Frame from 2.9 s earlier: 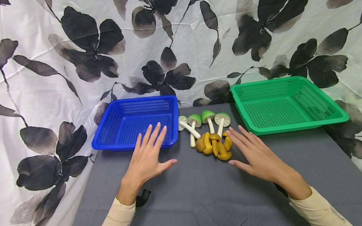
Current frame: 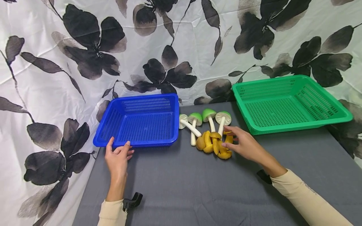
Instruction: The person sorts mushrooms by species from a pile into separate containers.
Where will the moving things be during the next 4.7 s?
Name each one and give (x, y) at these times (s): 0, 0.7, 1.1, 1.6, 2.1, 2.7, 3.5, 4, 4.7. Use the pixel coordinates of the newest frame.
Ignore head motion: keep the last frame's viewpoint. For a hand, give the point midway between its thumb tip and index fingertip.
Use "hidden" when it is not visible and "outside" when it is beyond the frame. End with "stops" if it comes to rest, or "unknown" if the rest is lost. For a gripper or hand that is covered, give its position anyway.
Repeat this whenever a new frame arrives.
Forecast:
yellow toy mushroom: (215, 142) (215, 142) (217, 144) (217, 144) (219, 142) (219, 139) (216, 130) (211, 126) (200, 120)
right hand: (227, 135) (223, 138) (220, 141) (221, 141) (222, 137) (222, 132) (220, 123) (215, 119) (204, 112)

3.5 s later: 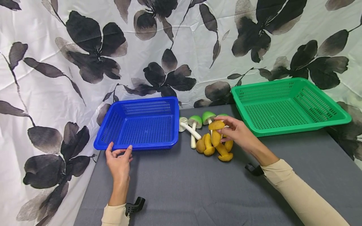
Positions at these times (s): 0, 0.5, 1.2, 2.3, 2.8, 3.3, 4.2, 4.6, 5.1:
yellow toy mushroom: (216, 132) (210, 128) (200, 123) (182, 115) (176, 114) (171, 112) (167, 109) (170, 126) (170, 126)
right hand: (220, 125) (215, 121) (204, 115) (187, 107) (180, 106) (176, 105) (173, 102) (182, 103) (193, 109)

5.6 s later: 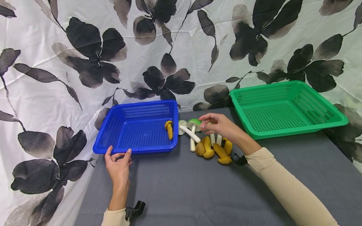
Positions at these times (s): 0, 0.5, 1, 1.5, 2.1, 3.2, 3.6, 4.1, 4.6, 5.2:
yellow toy mushroom: (222, 155) (222, 155) (222, 155) (222, 155) (222, 156) (220, 147) (219, 142) (217, 139) (218, 137) (215, 133)
right hand: (204, 123) (218, 134) (228, 143) (231, 149) (227, 157) (227, 145) (226, 139) (223, 134) (221, 128) (219, 123)

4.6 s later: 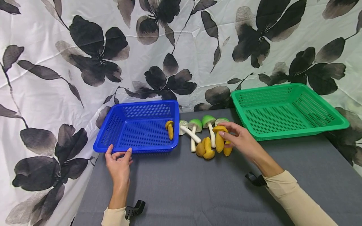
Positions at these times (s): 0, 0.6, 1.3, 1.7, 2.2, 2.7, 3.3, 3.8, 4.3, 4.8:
yellow toy mushroom: (219, 138) (217, 134) (210, 127) (203, 122) (192, 118) (183, 116) (174, 115) (169, 115) (162, 117) (129, 138)
right hand: (222, 129) (220, 124) (214, 118) (207, 114) (197, 110) (187, 107) (178, 108) (173, 108) (171, 107) (186, 109)

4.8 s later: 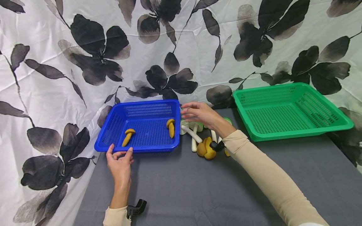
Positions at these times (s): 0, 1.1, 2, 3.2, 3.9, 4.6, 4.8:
yellow toy mushroom: (227, 152) (227, 152) (227, 152) (229, 146) (228, 146) (225, 141) (224, 139)
right hand: (188, 108) (217, 125) (234, 134) (235, 141) (233, 140) (230, 134) (229, 132)

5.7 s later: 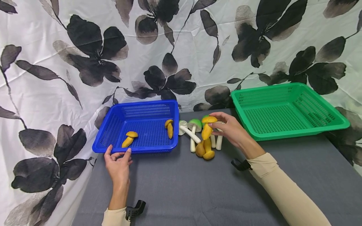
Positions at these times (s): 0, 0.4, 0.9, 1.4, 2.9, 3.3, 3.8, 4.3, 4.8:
yellow toy mushroom: (208, 127) (198, 122) (189, 119) (182, 118) (166, 118) (164, 118) (152, 132) stops
right hand: (213, 120) (204, 115) (194, 111) (187, 110) (170, 111) (169, 111) (174, 109) (188, 113) (198, 120)

